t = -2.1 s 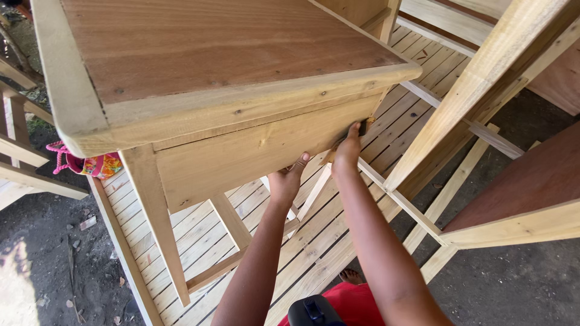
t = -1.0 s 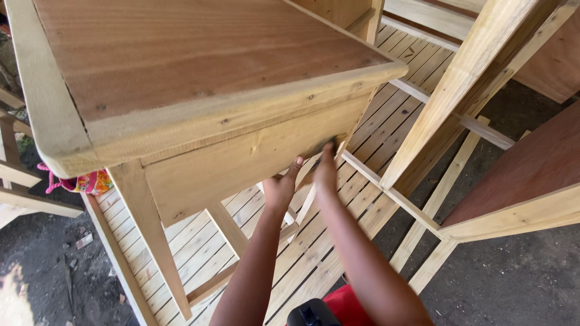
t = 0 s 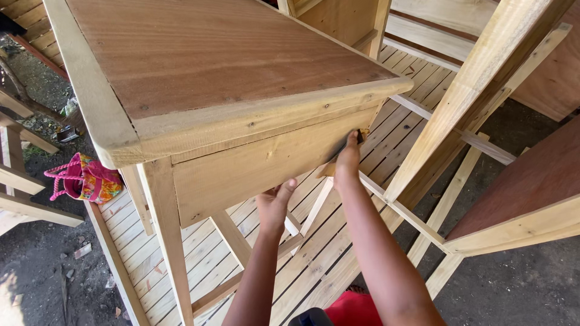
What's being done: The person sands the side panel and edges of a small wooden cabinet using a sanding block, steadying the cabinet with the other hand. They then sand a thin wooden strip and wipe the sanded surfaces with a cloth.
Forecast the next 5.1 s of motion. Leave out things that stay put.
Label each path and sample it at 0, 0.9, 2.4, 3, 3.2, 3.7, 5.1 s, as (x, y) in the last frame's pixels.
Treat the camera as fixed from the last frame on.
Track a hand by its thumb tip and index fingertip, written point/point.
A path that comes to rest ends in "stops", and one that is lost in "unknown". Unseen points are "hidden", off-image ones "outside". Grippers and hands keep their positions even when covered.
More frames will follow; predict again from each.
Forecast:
black and yellow sandpaper sheet: (343, 149) (330, 164) (324, 169) (322, 174) (364, 171) (226, 163) (360, 131)
left hand: (291, 183)/(286, 175) (270, 182)/(277, 175) (266, 174)/(274, 179) (263, 175)/(267, 165) (269, 173)/(274, 175) (120, 187)/(122, 177) (328, 109)/(322, 110)
right hand: (346, 138)/(332, 146) (342, 149)/(339, 149) (340, 155)/(331, 156) (346, 146)/(336, 149) (386, 152)/(375, 148) (190, 210)/(185, 185) (373, 124)/(358, 115)

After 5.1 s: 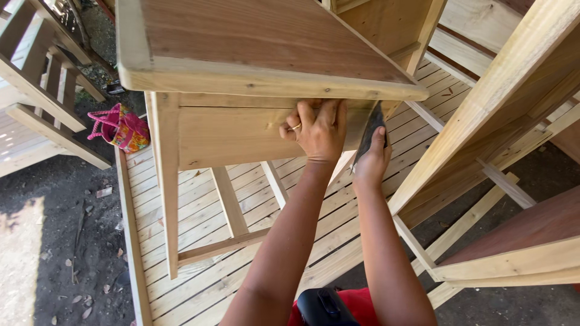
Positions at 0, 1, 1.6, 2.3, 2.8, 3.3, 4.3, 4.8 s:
black and yellow sandpaper sheet: (371, 133) (360, 139) (362, 139) (367, 142) (321, 159) (303, 163) (318, 159) (378, 152)
left hand: (342, 104)/(336, 103) (331, 103)/(327, 106) (330, 101)/(323, 104) (322, 101)/(314, 107) (305, 141)/(284, 127) (301, 147)/(280, 128) (309, 134)/(299, 117) (300, 143)/(298, 129)
right hand: (383, 128)/(373, 118) (376, 124)/(364, 113) (376, 122)/(366, 112) (380, 133)/(370, 124) (340, 116)/(339, 116) (340, 96)/(338, 100) (350, 145)/(355, 138) (377, 152)/(381, 141)

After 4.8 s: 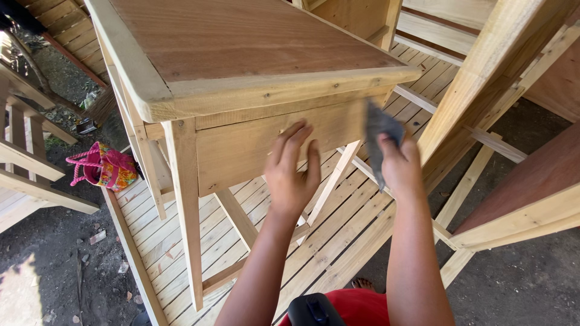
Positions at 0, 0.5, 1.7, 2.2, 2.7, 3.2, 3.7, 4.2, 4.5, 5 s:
black and yellow sandpaper sheet: (381, 138) (347, 112) (271, 147) (288, 158) (297, 150) (300, 147) (283, 136) (235, 147) (347, 122) (282, 156)
left hand: (311, 143)/(307, 130) (226, 129)/(168, 130) (184, 146)/(207, 126) (184, 141)/(210, 128) (180, 143)/(206, 131) (179, 144)/(204, 135) (180, 157)/(202, 145) (171, 150)/(204, 146) (203, 163)/(207, 173) (196, 154)/(206, 168)
right hand: (380, 138)/(381, 126) (337, 112)/(356, 86) (243, 186)/(251, 144) (266, 165)/(291, 133) (283, 163)/(301, 130) (285, 159)/(299, 126) (252, 173)/(257, 136) (202, 186)/(195, 145) (327, 136)/(355, 103) (261, 190)/(269, 155)

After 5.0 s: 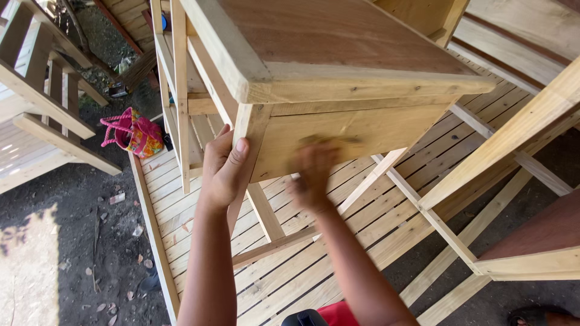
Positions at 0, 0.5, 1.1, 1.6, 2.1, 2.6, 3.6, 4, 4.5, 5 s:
black and yellow sandpaper sheet: (322, 152) (320, 155) (428, 126) (383, 125) (401, 126) (385, 127) (375, 83) (432, 91) (408, 79) (359, 86)
left hand: (248, 138)/(249, 153) (246, 140)/(242, 156) (247, 136)/(241, 149) (358, 164)/(359, 156) (369, 145)/(373, 140) (370, 149)/(373, 138) (275, 94)/(286, 97) (282, 46)/(290, 29) (287, 57)/(281, 12) (286, 76)/(275, 32)
right hand: (294, 183)/(309, 149) (297, 174)/(322, 138) (430, 117)/(442, 106) (397, 112)/(383, 120) (371, 138)/(391, 109) (374, 137)/(397, 114) (323, 116)/(352, 58) (386, 93)/(442, 53) (367, 100)/(403, 50) (325, 113)/(340, 65)

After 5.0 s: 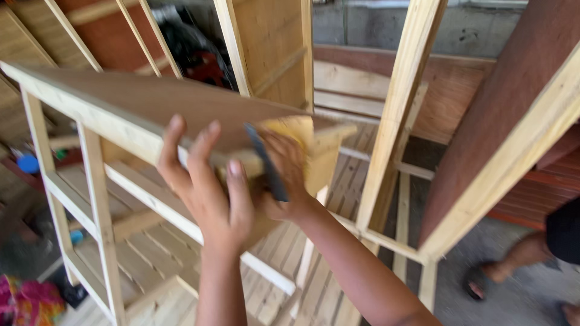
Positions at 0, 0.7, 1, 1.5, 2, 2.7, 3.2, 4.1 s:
black and yellow sandpaper sheet: (281, 152) (349, 134) (346, 132) (336, 130) (319, 128) (326, 134) (338, 134) (316, 131)
left hand: (235, 162)/(217, 135) (335, 148)/(330, 121) (316, 149)/(306, 135) (314, 147)/(304, 136) (315, 147)/(305, 133) stops
right hand: (264, 181)/(263, 143) (338, 140)/(337, 144) (340, 141)/(337, 146) (335, 128)/(332, 142) (316, 123)/(315, 132) (326, 136)/(321, 133) (330, 131)/(325, 130) (322, 125)/(321, 132)

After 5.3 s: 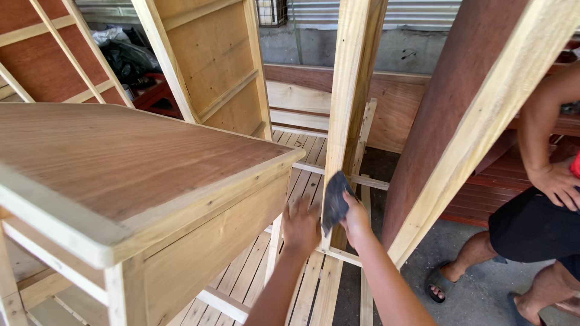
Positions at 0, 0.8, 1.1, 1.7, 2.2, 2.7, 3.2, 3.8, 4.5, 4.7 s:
black and yellow sandpaper sheet: (335, 201) (321, 223) (320, 225) (280, 228) (278, 236) (282, 220) (308, 236) (297, 237) (287, 195) (291, 194)
left hand: (314, 226)/(316, 204) (274, 244)/(256, 236) (276, 240)/(255, 229) (272, 252)/(269, 230) (269, 263)/(269, 236) (276, 255)/(270, 230) (278, 246)/(286, 245) (286, 238)/(274, 236) (285, 232)/(278, 224) (291, 230)/(271, 218)
right hand: (345, 193)/(337, 194) (334, 220)/(326, 221) (335, 221)/(328, 220) (286, 210)/(275, 208) (283, 217)/(270, 219) (288, 207)/(274, 211) (328, 217)/(310, 221) (298, 241)/(293, 240) (277, 195)/(275, 197) (286, 193)/(280, 202)

